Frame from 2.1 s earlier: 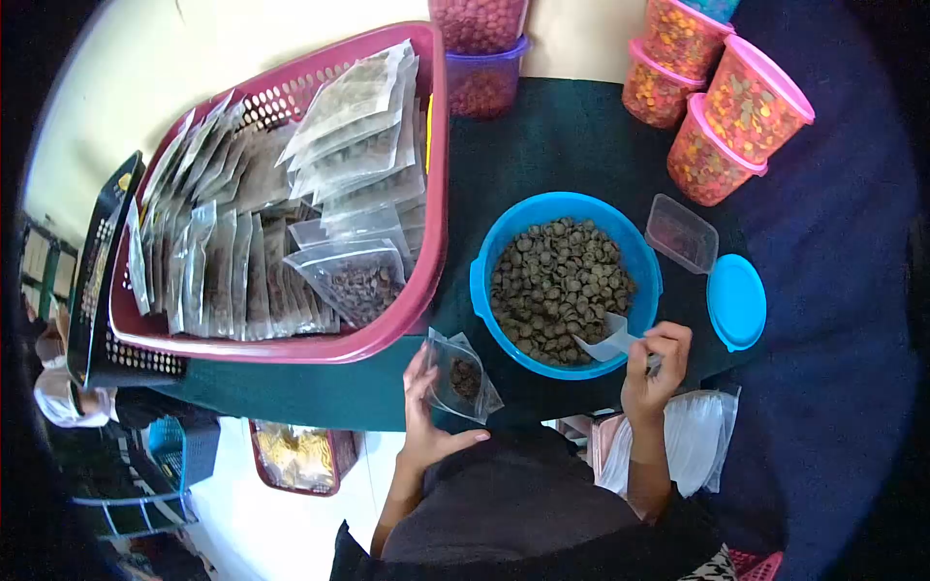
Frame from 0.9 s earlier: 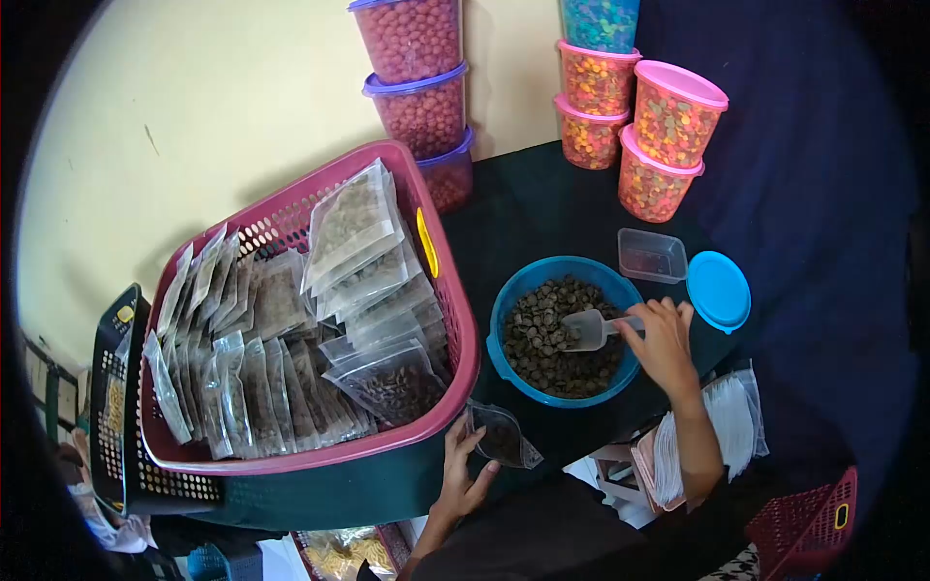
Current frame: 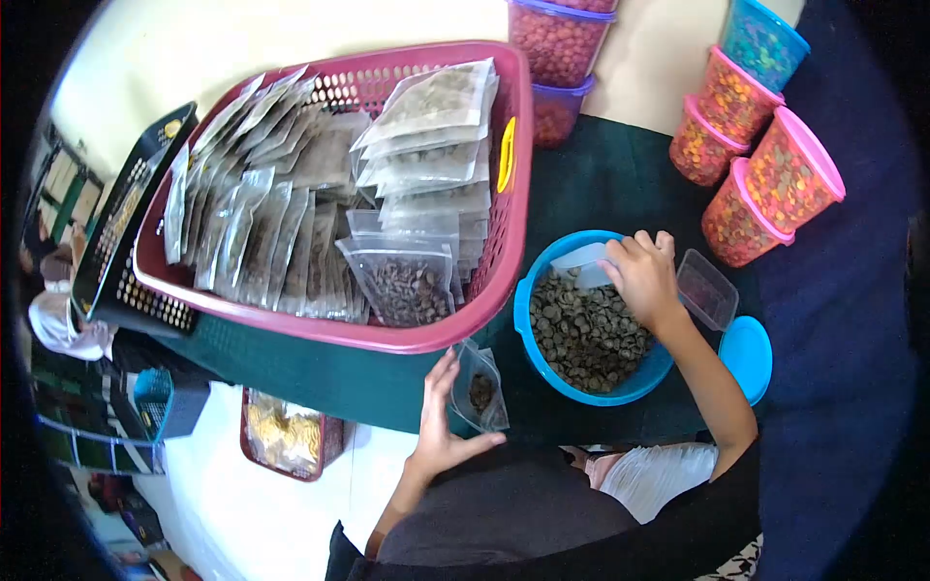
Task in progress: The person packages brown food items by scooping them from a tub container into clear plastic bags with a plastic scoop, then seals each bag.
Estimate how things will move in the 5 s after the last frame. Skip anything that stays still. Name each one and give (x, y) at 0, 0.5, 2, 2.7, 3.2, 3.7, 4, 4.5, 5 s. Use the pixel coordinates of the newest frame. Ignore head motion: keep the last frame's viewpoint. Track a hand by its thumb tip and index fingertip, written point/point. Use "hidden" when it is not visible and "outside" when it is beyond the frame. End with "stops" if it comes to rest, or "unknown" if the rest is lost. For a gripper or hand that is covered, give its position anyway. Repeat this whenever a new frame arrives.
translucent plastic scoop: (589, 264) (579, 323) (541, 326) (673, 293) (636, 270) (612, 284) (571, 321) (594, 318) (607, 300)
clear zip bag of brown food: (480, 389) (464, 390) hidden (486, 390) (492, 391) stops
left hand: (504, 440)/(459, 367) (467, 429)/(416, 374) (474, 416)/(463, 378) (466, 410)/(452, 378) (507, 448)/(456, 381) (520, 449)/(465, 384) (514, 423)/(471, 381) (515, 432)/(469, 382) (495, 427)/(476, 378)
right hand: (602, 265)/(613, 257) (594, 323)/(601, 311) (501, 369)/(508, 369) (685, 291)/(707, 284) (646, 297)/(650, 274) (628, 303)/(632, 286) (598, 341)/(594, 319) (614, 306)/(602, 298) (635, 290)/(622, 279)

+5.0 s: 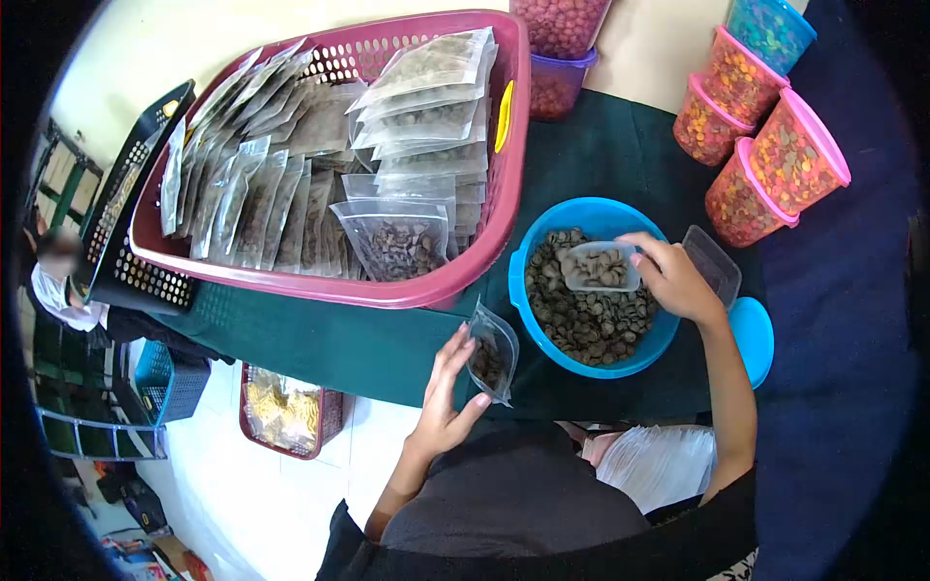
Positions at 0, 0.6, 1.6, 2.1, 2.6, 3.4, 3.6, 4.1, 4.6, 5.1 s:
translucent plastic scoop: (607, 266) (564, 329) (542, 354) (548, 326) (615, 267) stops
clear zip bag of brown food: (491, 356) (489, 356) (490, 354) (491, 355) (442, 369) (377, 394) (378, 398) (338, 408) (336, 419) (349, 416)
left hand: (490, 396)/(471, 343) (478, 392)/(475, 345) (483, 404)/(473, 342) (514, 423)/(469, 338) (480, 390)/(399, 371) (357, 412)/(353, 375) (369, 413)/(362, 380) (336, 432)/(333, 397) (333, 443)/(330, 406) (343, 455)/(352, 433)
right hand: (637, 257)/(624, 245) (596, 312)/(581, 298) (572, 337)/(567, 319) (586, 315)/(575, 296) (635, 286)/(636, 254) (507, 432)/(500, 399) (400, 429)/(403, 389) (344, 443)/(354, 410) (335, 445)/(353, 417) (358, 466)/(370, 424)

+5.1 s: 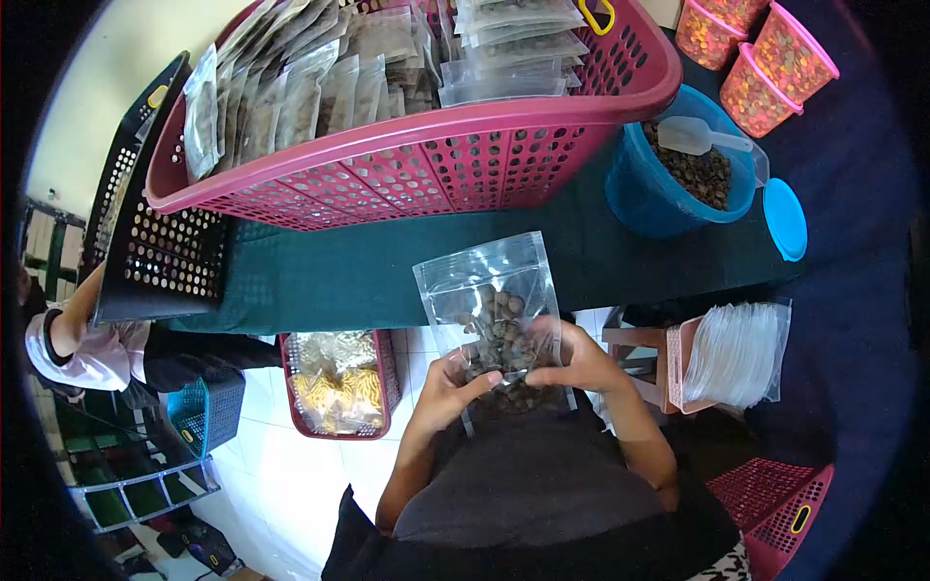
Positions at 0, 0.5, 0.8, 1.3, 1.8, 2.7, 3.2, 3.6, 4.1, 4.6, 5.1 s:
clear zip bag of brown food: (496, 327) (496, 313) (505, 300) (531, 333) (520, 341) (519, 302) stops
left hand: (499, 378)/(497, 350) (508, 389)/(495, 344) (512, 399)/(500, 349) (517, 422)/(512, 385) (466, 281)/(477, 285) (473, 250)/(476, 258) (486, 265)/(486, 246) (495, 278)/(486, 252) (496, 279)/(487, 248) (480, 264)/(468, 241) (482, 248)/(490, 254)
right hand: (526, 381)/(521, 330) (523, 377)/(519, 330) (530, 369)/(529, 324) (553, 276)/(543, 263) (553, 274)/(530, 278) (544, 240)/(540, 249) (536, 254)/(537, 231) (539, 267)/(534, 245) (537, 264)/(532, 243) (538, 265)/(532, 246) (547, 256)/(562, 231)

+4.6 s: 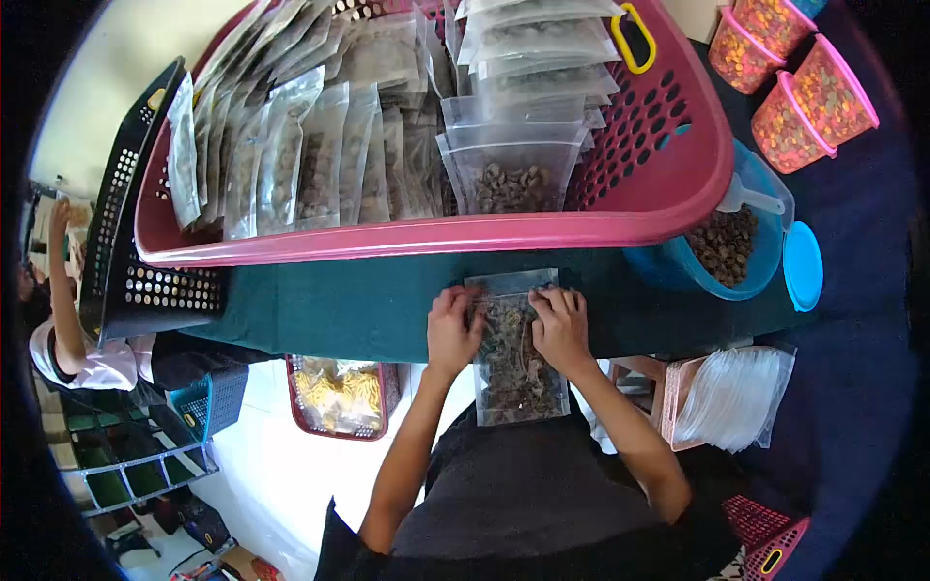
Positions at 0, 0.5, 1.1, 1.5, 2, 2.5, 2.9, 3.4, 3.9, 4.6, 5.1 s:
clear zip bag of brown food: (517, 349) (520, 346) (513, 350) (506, 408) (540, 442) (557, 488) (554, 536) (558, 536) (396, 450) (450, 123) (496, 185)
left hand: (478, 311)/(467, 288) (482, 295)/(490, 299) (491, 320)/(495, 313) (495, 421)/(497, 397) (528, 465)/(535, 455) (550, 509)/(549, 505) (500, 562)/(493, 561) (505, 563)/(512, 564) (284, 510)/(262, 465) (330, 329)/(332, 311) unknown
right hand: (538, 316)/(534, 296) (550, 305)/(568, 280) (531, 318)/(528, 309) (518, 411)/(515, 403) (541, 459)/(561, 440) (579, 502)/(580, 498) (602, 536)/(604, 536) (604, 563)/(583, 544) (525, 518)/(423, 498) (662, 52)/outside (521, 154)/(528, 148)

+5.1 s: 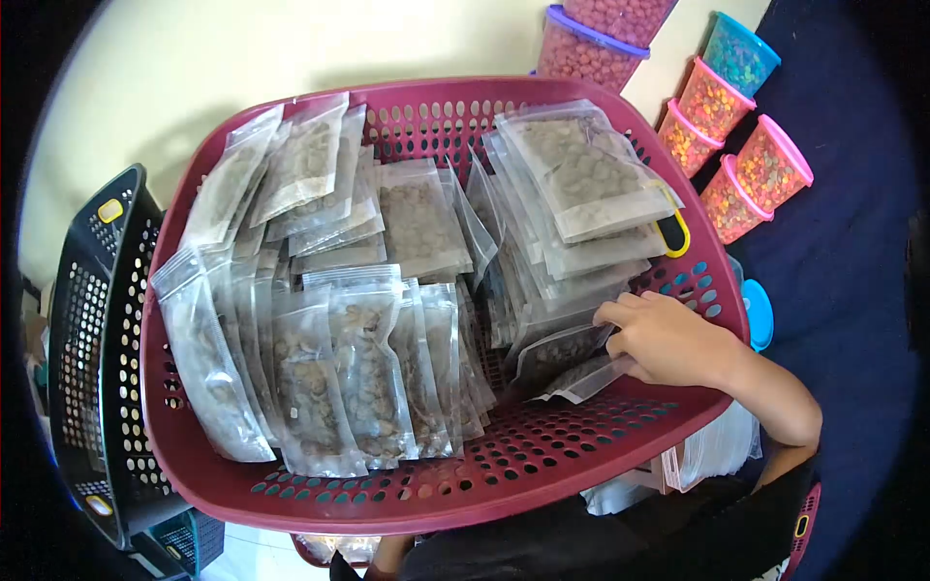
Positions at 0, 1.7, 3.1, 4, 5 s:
right hand: (622, 364)/(623, 357) (623, 339)/(605, 298) (640, 458)/(632, 458) (688, 441)/(693, 433) (751, 420)/(752, 416)

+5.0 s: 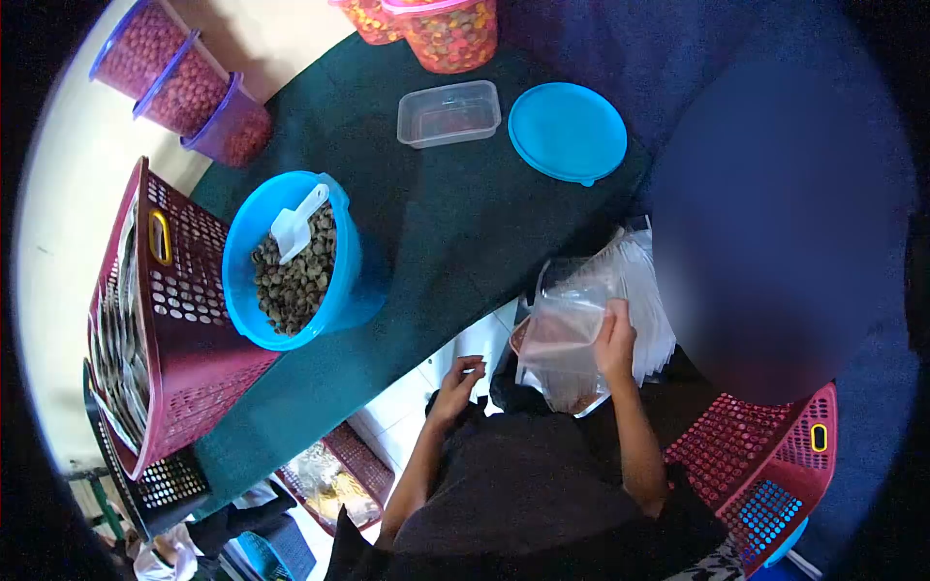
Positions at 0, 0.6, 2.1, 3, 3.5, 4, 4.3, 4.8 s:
empty clear zip bag: (567, 331) (496, 322) (687, 286) (664, 295) (667, 277) stops
empty clear zip bag: hidden hidden hidden (532, 359) (525, 350) (498, 361) (503, 358) (551, 355)
stack of empty clear bags: (632, 308) (632, 308) (632, 308) (632, 308) (604, 319) (613, 316) (619, 316) (622, 315)
left hand: (481, 369)/(482, 360) (411, 438)/(440, 411) (522, 380)/(512, 361) (525, 370)/(514, 359) (518, 359)/(516, 363) (475, 363)/(476, 354) (484, 359)/(485, 352) (546, 370)/(537, 338)
right hand: (607, 312)/(610, 303) (548, 340)/(544, 332) (703, 319)/(701, 311) (643, 335)/(652, 320) (529, 361)/(527, 344) (557, 366)/(554, 350) (572, 359)/(572, 346) (599, 342)/(603, 341)

